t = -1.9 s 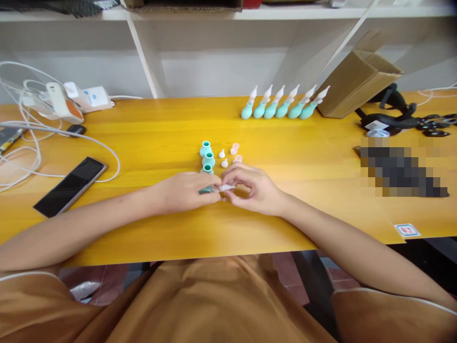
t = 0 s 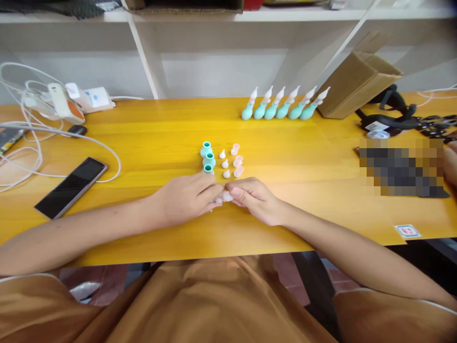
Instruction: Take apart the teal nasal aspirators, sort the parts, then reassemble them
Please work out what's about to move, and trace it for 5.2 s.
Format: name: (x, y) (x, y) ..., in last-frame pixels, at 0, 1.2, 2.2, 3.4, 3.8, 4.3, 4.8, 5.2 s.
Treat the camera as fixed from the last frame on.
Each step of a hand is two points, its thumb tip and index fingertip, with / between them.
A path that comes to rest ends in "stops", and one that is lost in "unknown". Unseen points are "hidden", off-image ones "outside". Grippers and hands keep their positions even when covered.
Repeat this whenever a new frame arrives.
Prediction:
teal aspirator bulb: hidden (198, 193) hidden (205, 187) (194, 171) (184, 158) (193, 133) (201, 137)
white aspirator nozzle: (227, 196) (225, 194) (231, 187) (218, 142) stops
clear aspirator chamber: (218, 200) (214, 193) (213, 213) (203, 188) (163, 164) hidden (231, 135) (230, 136)
left hand: (219, 202)/(217, 196) (206, 196)/(208, 198) (211, 209)/(207, 210) (206, 188)/(205, 185) (201, 170)/(197, 167) (204, 159)/(194, 147) (198, 124)/(199, 124) (203, 133)/(205, 129)
right hand: (231, 189)/(242, 206) (225, 189)/(238, 203) (229, 183)/(241, 194) (210, 129)/(226, 137) (199, 150)/(222, 174) (236, 110)/(237, 156) (226, 131)/(239, 137) (221, 135)/(235, 142)

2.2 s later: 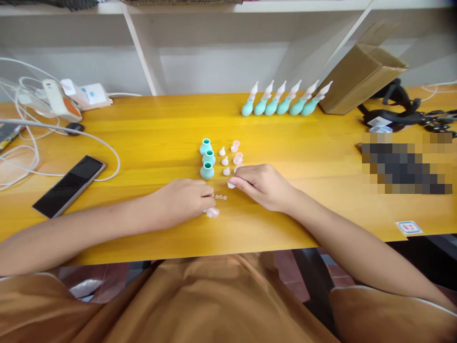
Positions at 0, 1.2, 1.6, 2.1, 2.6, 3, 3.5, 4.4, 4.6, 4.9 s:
teal aspirator bulb: hidden (205, 185) (195, 169) (184, 156) (192, 131) (200, 135) stops
white aspirator nozzle: (231, 185) (218, 139) stops
clear aspirator chamber: (212, 212) (203, 185) (169, 161) hidden (231, 132) stops
teal aspirator bulb: (247, 109) (247, 109) (247, 109) (247, 109) (247, 109) (247, 109) (247, 106) (210, 113) (197, 151) (188, 188)
white aspirator nozzle: (255, 88) (255, 88) (255, 88) (255, 88) (255, 88) (255, 88) (247, 87) (227, 86) (216, 124) (217, 172)
clear aspirator chamber: (251, 97) (251, 97) (251, 97) (251, 97) (251, 97) (251, 97) (243, 98) (223, 101) (211, 138) (207, 179)
left hand: (210, 207)/(207, 208) (205, 186)/(204, 182) (200, 168)/(196, 164) (203, 155)/(193, 143) (198, 121)/(198, 121) (202, 130)/(204, 126) (205, 131)/(204, 126) (220, 121)/(213, 106) (219, 153)/(220, 150) (203, 188)/(208, 176)
right hand: (229, 181)/(241, 192) (209, 126)/(226, 134) (198, 146)/(222, 172) (236, 104)/(237, 153) (226, 128)/(239, 134) (221, 132)/(235, 139) (237, 101)/(240, 105) (249, 101)/(215, 79) (240, 130)/(211, 115) (226, 175)/(216, 166)

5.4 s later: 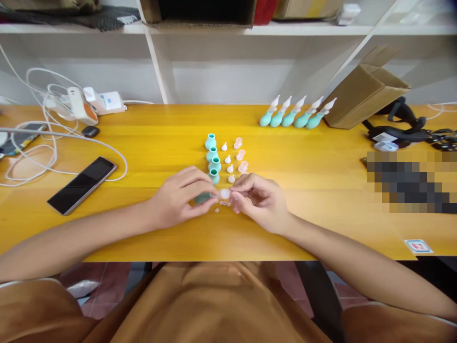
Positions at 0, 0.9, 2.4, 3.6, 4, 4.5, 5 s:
teal aspirator bulb: (202, 198) (206, 204) (213, 205) (194, 198) (196, 196) (198, 198) (198, 211)
white aspirator nozzle: (225, 193) (226, 198) (241, 196) (228, 204) (226, 202) (221, 204) (234, 188)
clear aspirator chamber: (216, 195) (217, 202) (229, 200) (205, 207) (205, 200) (210, 199) (207, 217)
left hand: (215, 199)/(217, 198) (213, 201)/(214, 205) (220, 213)/(228, 191) (223, 207)/(203, 201) (223, 207)/(205, 200) (211, 206)/(207, 201) (197, 213)/(200, 210)
right hand: (231, 197)/(234, 199) (232, 202)/(239, 206) (251, 196)/(257, 195) (229, 194)/(239, 216) (228, 195)/(229, 216) (221, 196)/(225, 214) (235, 181)/(248, 200)

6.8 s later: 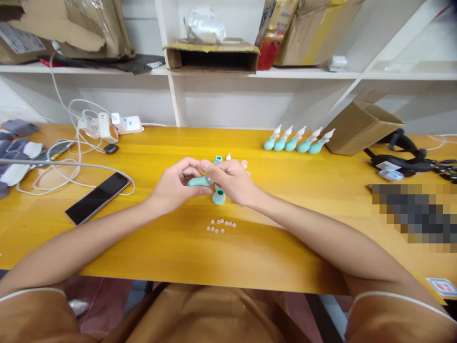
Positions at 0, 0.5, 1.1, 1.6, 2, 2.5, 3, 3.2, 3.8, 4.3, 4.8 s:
teal aspirator bulb: (197, 182) (207, 132) (216, 150) stops
clear aspirator chamber: (209, 179) (230, 162) (242, 152) stops
teal aspirator bulb: (268, 145) hidden hidden (269, 143) (266, 132) (212, 201) (208, 214) (207, 212) (206, 214) (203, 217) (205, 211)
white aspirator nozzle: (278, 130) (278, 130) (278, 130) (268, 145) (257, 163) (237, 194) (230, 214) (230, 213) (227, 216) (222, 219) (227, 213)
clear aspirator chamber: (274, 137) (274, 137) (274, 137) (260, 155) (247, 172) (227, 198) (220, 215) (220, 213) (217, 215) (213, 218) (217, 211)
left hand: (217, 192)/(204, 174) (216, 137)/(210, 130) (223, 154)/(215, 146) (218, 141)/(212, 142) (222, 125)/(219, 124) (230, 206)/(227, 199) (217, 220)/(219, 219) (221, 220)/(221, 217) (217, 220)/(214, 219) (206, 223)/(206, 221) (222, 220)/(218, 218)
right hand: (199, 163)/(223, 185) (242, 127)/(247, 141) (238, 141)/(248, 149) (270, 121)/(270, 132) (271, 107)/(272, 126) (241, 195)/(229, 191) (234, 211)/(245, 223) (235, 211)/(245, 223) (231, 214)/(240, 225) (226, 220)/(235, 230) (232, 213)/(238, 228)

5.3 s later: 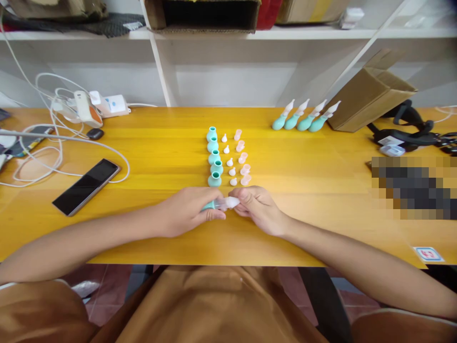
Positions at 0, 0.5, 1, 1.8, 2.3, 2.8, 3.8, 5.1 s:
teal aspirator bulb: (208, 205) (196, 196) (199, 195) (195, 202) (187, 190) (187, 185) (168, 173) (207, 122)
white aspirator nozzle: (233, 202) (229, 202) (227, 204) (229, 202) (223, 153) (221, 128) hidden (220, 129)
clear aspirator chamber: (221, 204) (212, 193) (213, 191) (205, 205) (203, 190) (203, 185) hidden (233, 126)
left hand: (225, 213)/(217, 212) (225, 208)/(213, 200) (223, 205)/(214, 200) (193, 204)/(193, 207) (206, 202)/(199, 193) (205, 198)/(200, 189) (213, 181)/(195, 154) (206, 127)/(204, 120)
right hand: (237, 190)/(243, 212) (233, 190)/(240, 213) (228, 195)/(238, 215) (229, 197)/(242, 209) (237, 129)/(254, 146) (213, 122)/(225, 123) (186, 155)/(209, 177) (232, 112)/(241, 125)

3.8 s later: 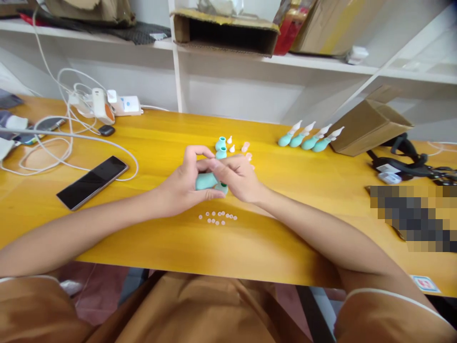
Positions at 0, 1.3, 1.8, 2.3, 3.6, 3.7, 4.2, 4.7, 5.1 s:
teal aspirator bulb: (206, 181) (220, 131) stops
teal aspirator bulb: (284, 140) (284, 140) (285, 139) (288, 121) (203, 205) (204, 204) (206, 204) (205, 207) (196, 207)
white aspirator nozzle: (297, 126) (297, 126) hidden hidden (225, 207) (225, 206) (227, 206) (230, 207) (243, 198)
clear aspirator chamber: (292, 132) (292, 132) (296, 122) (300, 109) (214, 206) (214, 205) (215, 205) (216, 207) (207, 208)
left hand: (227, 190)/(211, 161) (216, 135)/(215, 128) (212, 130)/(210, 125) unknown
right hand: (207, 162)/(222, 185) (243, 124)/(249, 137) (294, 109)/(290, 113) (308, 81)/(297, 98) (230, 215)/(233, 213) (230, 214)/(234, 213) (235, 207)/(239, 210) (238, 204)/(240, 217) (251, 192)/(250, 209)

